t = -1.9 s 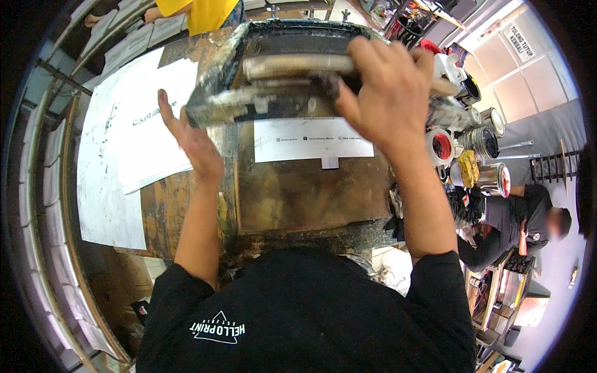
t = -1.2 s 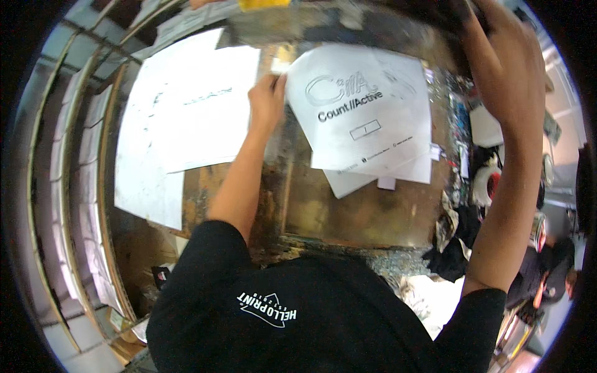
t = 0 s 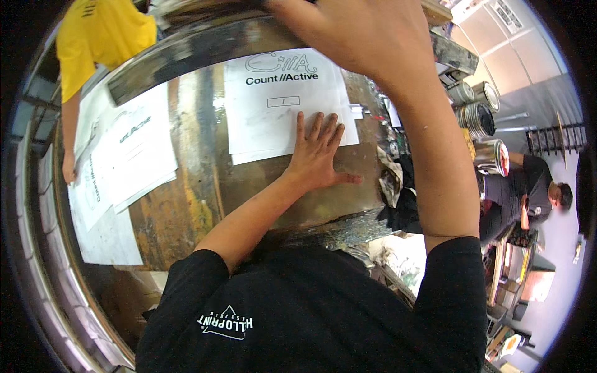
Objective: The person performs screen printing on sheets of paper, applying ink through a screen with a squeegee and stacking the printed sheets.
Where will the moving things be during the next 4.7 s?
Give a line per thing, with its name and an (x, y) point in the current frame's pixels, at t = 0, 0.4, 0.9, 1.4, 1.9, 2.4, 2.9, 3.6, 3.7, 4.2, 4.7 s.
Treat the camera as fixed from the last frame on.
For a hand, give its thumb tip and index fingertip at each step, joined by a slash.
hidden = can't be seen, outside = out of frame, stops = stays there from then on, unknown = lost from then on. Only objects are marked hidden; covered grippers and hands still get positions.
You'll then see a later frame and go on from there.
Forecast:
ink-stained screen printing frame: (252, 37) (262, 24) (285, 84) (281, 99) (284, 96) (279, 89) (220, 18) (213, 39) (211, 38) (223, 42) (252, 35)
wooden squeegee: (266, 6) (289, 51) (306, 89) (296, 114) (304, 141) (309, 115) outside outside outside outside hidden
white Count//Active printed sheet: (285, 93) (294, 97) (266, 171) (266, 171) (266, 171) (266, 171) (287, 96) (130, 157) (115, 167) (80, 195) hidden
white Count//Active printed sheet: (140, 142) (140, 142) (140, 142) (140, 142) (140, 142) (140, 142) (140, 142) (165, 131) (169, 129) (193, 121) (292, 96)
left hand: (355, 182)/(337, 124) (365, 186)/(352, 129) (226, 164)/(189, 126) (252, 197)/(213, 159) (251, 194)/(212, 158) (217, 164)/(175, 128) (235, 52)/(226, 46) (97, 188)/(99, 190) (92, 190)/(90, 194) (274, 183)/(250, 130) (357, 186)/(345, 130)
right hand: outside outside (304, 103)/(307, 75) (303, 117)/(297, 110) (308, 146)/(302, 138) (293, 135)/(310, 111) outside outside outside outside outside/(324, 9)

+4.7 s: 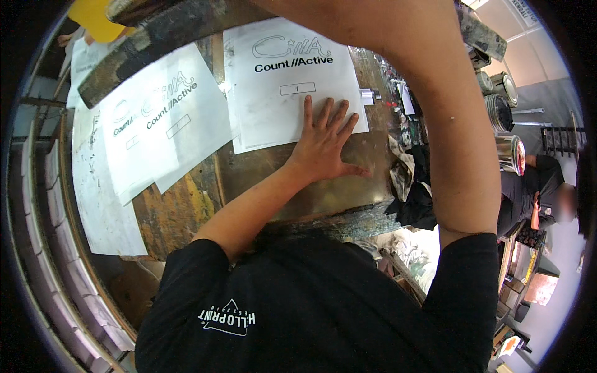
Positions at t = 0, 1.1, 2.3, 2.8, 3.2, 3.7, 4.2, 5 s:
ink-stained screen printing frame: (224, 17) (286, 80) (252, 50) (203, 3) (210, 26) (215, 37) (236, 23) (270, 46)
wooden squeegee: hidden (310, 127) (292, 22) outside outside outside outside (307, 12)
white Count//Active printed sheet: (295, 79) hidden (266, 119) (297, 81) (201, 117) (136, 160) stops
white Count//Active printed sheet: (174, 117) (174, 117) (174, 117) (174, 117) (171, 119) (168, 122) (289, 81) (284, 105)
left hand: (366, 175)/(354, 114) (257, 182)/(212, 146) (164, 119)/(144, 98) (243, 35)/(233, 26) (136, 144)/(138, 146) (201, 154)/(159, 127) (357, 171)/(350, 112) (234, 131)/(186, 94)
right hand: outside (320, 127)/(308, 118) (284, 42)/(308, 8) outside outside outside outside (285, 25)/outside

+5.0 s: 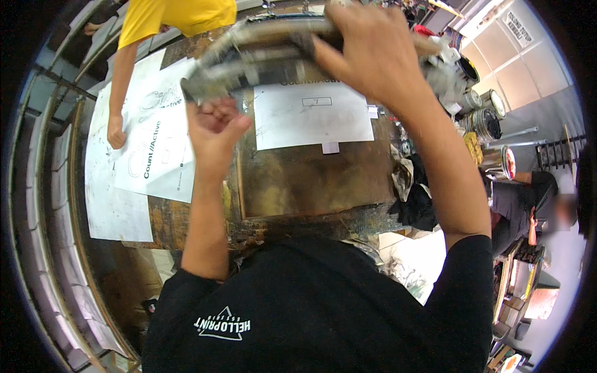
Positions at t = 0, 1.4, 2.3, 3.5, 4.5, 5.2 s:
ink-stained screen printing frame: (308, 56) (307, 92) (271, 25) (255, 36) (296, 45) (306, 95)
wooden squeegee: (336, 35) (326, 139) hidden outside (318, 27) (323, 133)
white Count//Active printed sheet: (313, 101) hidden (310, 94) (125, 158) hidden hidden
white Count//Active printed sheet: (166, 96) (166, 96) (166, 96) (239, 100) (312, 94) (312, 94)
left hand: (267, 121)/(226, 89) (271, 175)/(232, 141) (262, 54)/(253, 53) (317, 169)/(297, 116) (277, 116)/(243, 85) (271, 185)/(236, 148)
right hand: (320, 43)/(332, 19) (318, 154)/(324, 137) outside (312, 3)/outside (310, 28)/(336, 18) (331, 135)/(323, 126)

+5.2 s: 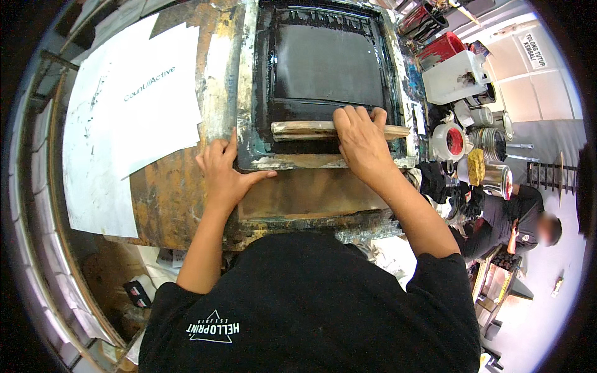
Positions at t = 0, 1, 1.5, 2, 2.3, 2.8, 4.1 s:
ink-stained screen printing frame: (325, 82) (340, 28) (324, 12) outside outside (365, 5) (322, 80)
wooden squeegee: (340, 129) (394, 16) outside outside outside outside (341, 106)
white Count//Active printed sheet: (335, 85) (335, 85) (316, 79) (123, 130) (93, 149) (93, 149) hidden
white Count//Active printed sheet: (154, 96) (154, 96) (154, 96) (154, 96) (149, 104) (342, 79) hidden
left hand: (273, 177)/(236, 132) (237, 40)/(229, 39) (253, 34)/(246, 33) (97, 153)/(82, 160) (234, 153)/(203, 104) (380, 181)/(371, 127) (274, 176)/(237, 130)
right hand: (348, 131)/(342, 121) (396, 6)/(417, 14) outside outside outside outside (346, 110)/(341, 102)

